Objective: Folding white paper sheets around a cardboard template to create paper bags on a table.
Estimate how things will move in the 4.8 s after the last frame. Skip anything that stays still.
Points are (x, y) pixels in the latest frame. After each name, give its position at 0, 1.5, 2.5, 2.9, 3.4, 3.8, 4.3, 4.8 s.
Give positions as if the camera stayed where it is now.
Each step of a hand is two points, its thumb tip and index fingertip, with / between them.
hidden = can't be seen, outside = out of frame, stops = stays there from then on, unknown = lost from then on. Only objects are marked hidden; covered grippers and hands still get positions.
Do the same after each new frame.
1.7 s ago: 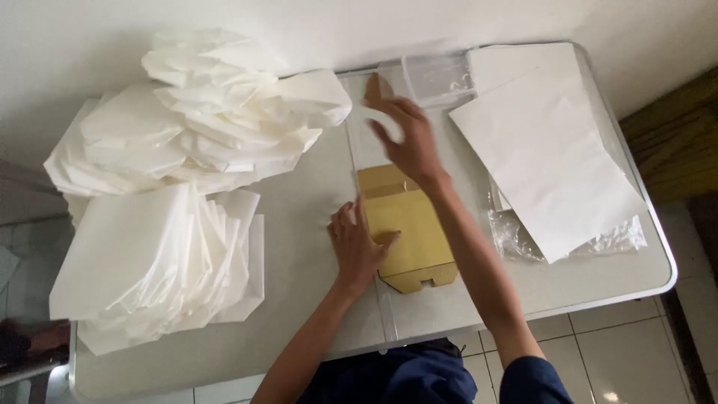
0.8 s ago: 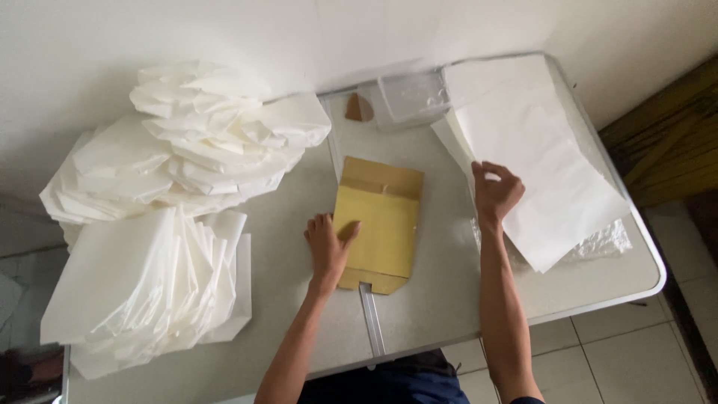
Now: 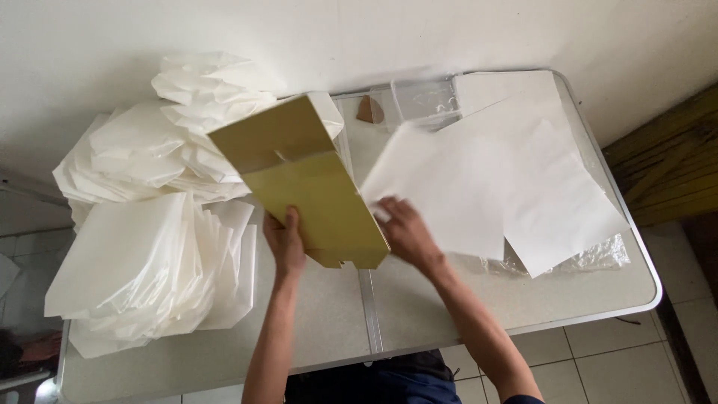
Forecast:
yellow-brown cardboard template: (303, 183) (377, 201) (373, 203) stops
white paper sheet: (438, 191) (370, 231) stops
left hand: (295, 197)/(292, 196) (353, 217)/(336, 193) (353, 220)/(332, 190) (349, 227)/(333, 191) (381, 238)/(383, 207) (384, 245)/(381, 208) stops
right hand: (374, 225)/(372, 222) (410, 192)/(415, 179) (402, 192)/(410, 181) (402, 193)/(410, 183) (399, 192)/(409, 188) (403, 189)/(408, 185) (404, 190)/(408, 180) (429, 194)/(444, 186)

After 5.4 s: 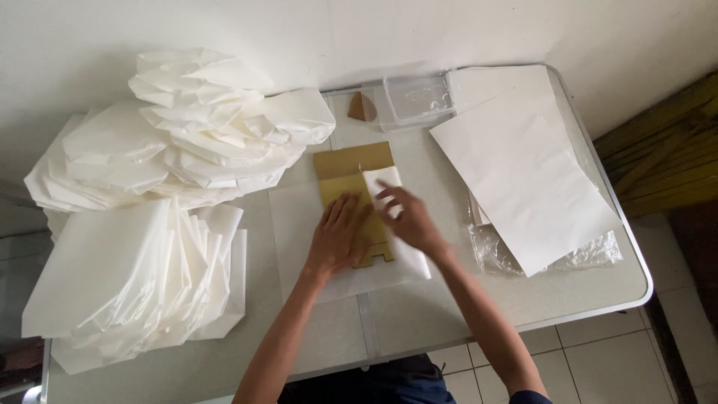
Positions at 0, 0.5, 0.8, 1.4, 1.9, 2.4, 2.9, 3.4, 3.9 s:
left hand: (369, 240)/(371, 207) (360, 238)/(368, 207) (363, 238)/(368, 207) (365, 237)/(367, 203) (365, 239)/(364, 200) (365, 234)/(366, 201) (372, 188)/(383, 171) (373, 185)/(391, 161) (390, 190)/(395, 177)
right hand: (378, 214)/(375, 188) (412, 187)/(428, 163) (391, 190)/(393, 172) (375, 200)/(369, 178) (374, 201)/(368, 180) (371, 203)/(366, 181) (372, 204)/(368, 183) (384, 200)/(379, 175) (398, 191)/(405, 168)

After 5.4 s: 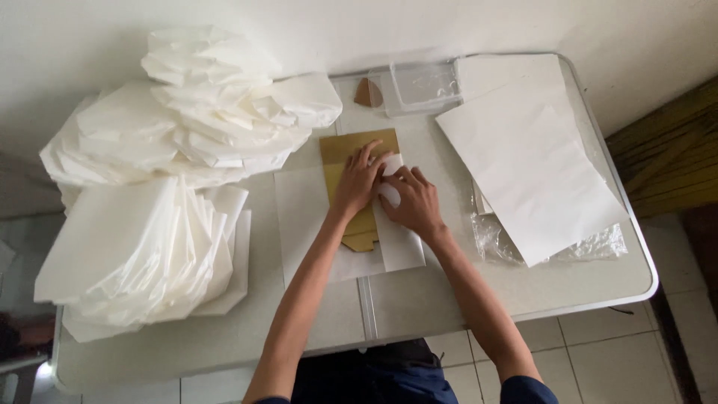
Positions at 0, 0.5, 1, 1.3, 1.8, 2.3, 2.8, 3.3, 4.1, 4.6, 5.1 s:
left hand: (384, 166)/(394, 155) (304, 211)/(278, 198) (358, 205)/(337, 158) (368, 209)/(361, 188) (375, 218)/(371, 182) (375, 218)/(370, 181) (376, 223)/(368, 181) (378, 224)/(368, 179) (374, 278)/(353, 237) (375, 319)/(357, 280) (359, 192)/(360, 164)
right hand: (379, 196)/(383, 182) (383, 195)/(382, 186) (384, 194)/(383, 188) (384, 192)/(383, 186) (383, 193)/(382, 186) (382, 194)/(382, 184) (382, 193)/(381, 183) (377, 194)/(360, 168) stops

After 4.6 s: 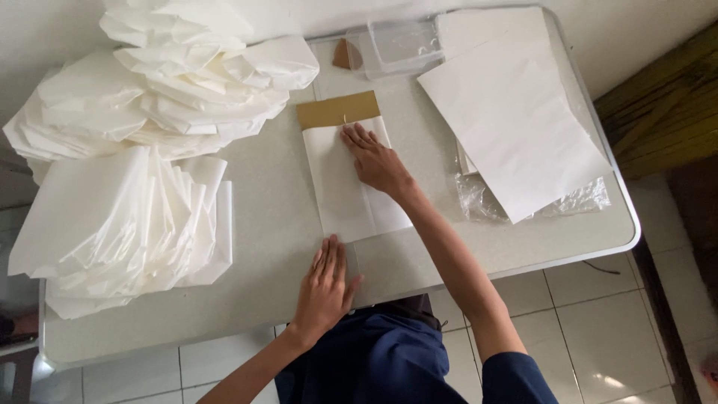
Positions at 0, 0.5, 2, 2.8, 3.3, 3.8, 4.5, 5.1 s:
left hand: (363, 280)/(343, 244) (343, 157)/(342, 127) (364, 226)/(347, 197) (358, 222)/(349, 197) (340, 202)/(349, 197) (339, 194)/(334, 219) (336, 195)/(346, 198) (339, 195)/(346, 202)
right hand: (361, 157)/(343, 131) (359, 159)/(342, 131) (371, 200)/(369, 191) (382, 221)/(356, 181) (378, 231)/(352, 187) (378, 234)/(348, 187) (379, 224)/(360, 198) (379, 231)/(356, 200)

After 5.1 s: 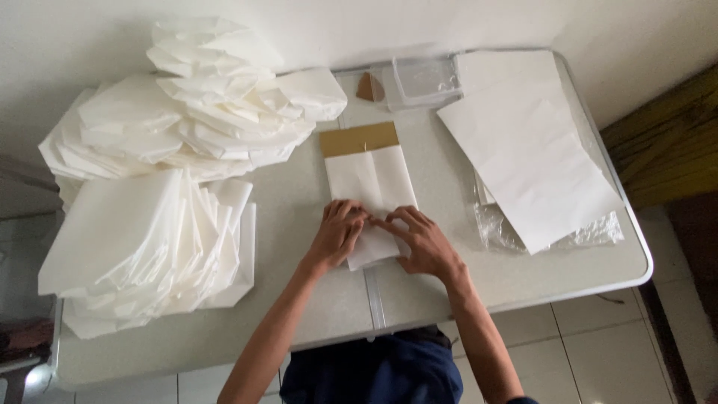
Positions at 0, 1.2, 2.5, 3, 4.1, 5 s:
left hand: (363, 221)/(366, 227) (361, 215)/(376, 215) (366, 219)/(367, 212) (390, 225)/(390, 197) (361, 221)/(367, 203) (363, 208)/(360, 200)
right hand: (399, 257)/(378, 226) (386, 228)/(375, 204) (391, 229)/(388, 170) (401, 235)/(389, 197) (385, 221)/(389, 208) (390, 213)/(390, 200)

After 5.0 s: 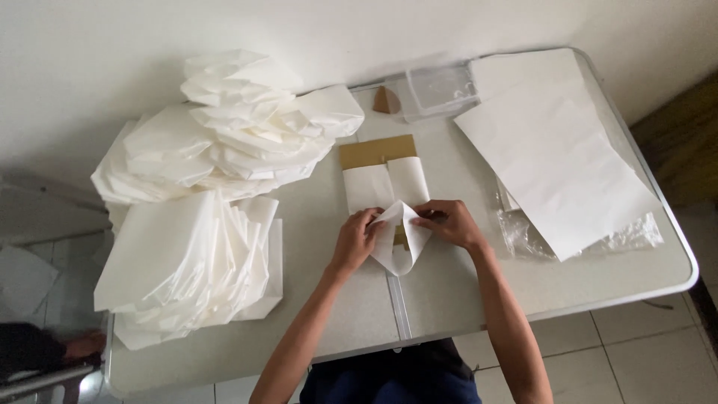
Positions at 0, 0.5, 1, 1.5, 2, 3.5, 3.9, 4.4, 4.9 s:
left hand: (386, 220)/(382, 212) (387, 223)/(384, 217) (387, 215)/(380, 214) (391, 213)/(386, 190) (396, 216)/(390, 205) (400, 227)/(398, 193) (400, 226)/(390, 190) (394, 220)/(394, 196) (398, 222)/(396, 194)
right hand: (412, 223)/(412, 211) (409, 217)/(412, 212) (405, 209)/(406, 210) (404, 207)/(408, 206) (404, 210)/(403, 206) (402, 207)/(407, 179) (396, 210)/(397, 184) (403, 205)/(399, 179) (407, 210)/(404, 206)

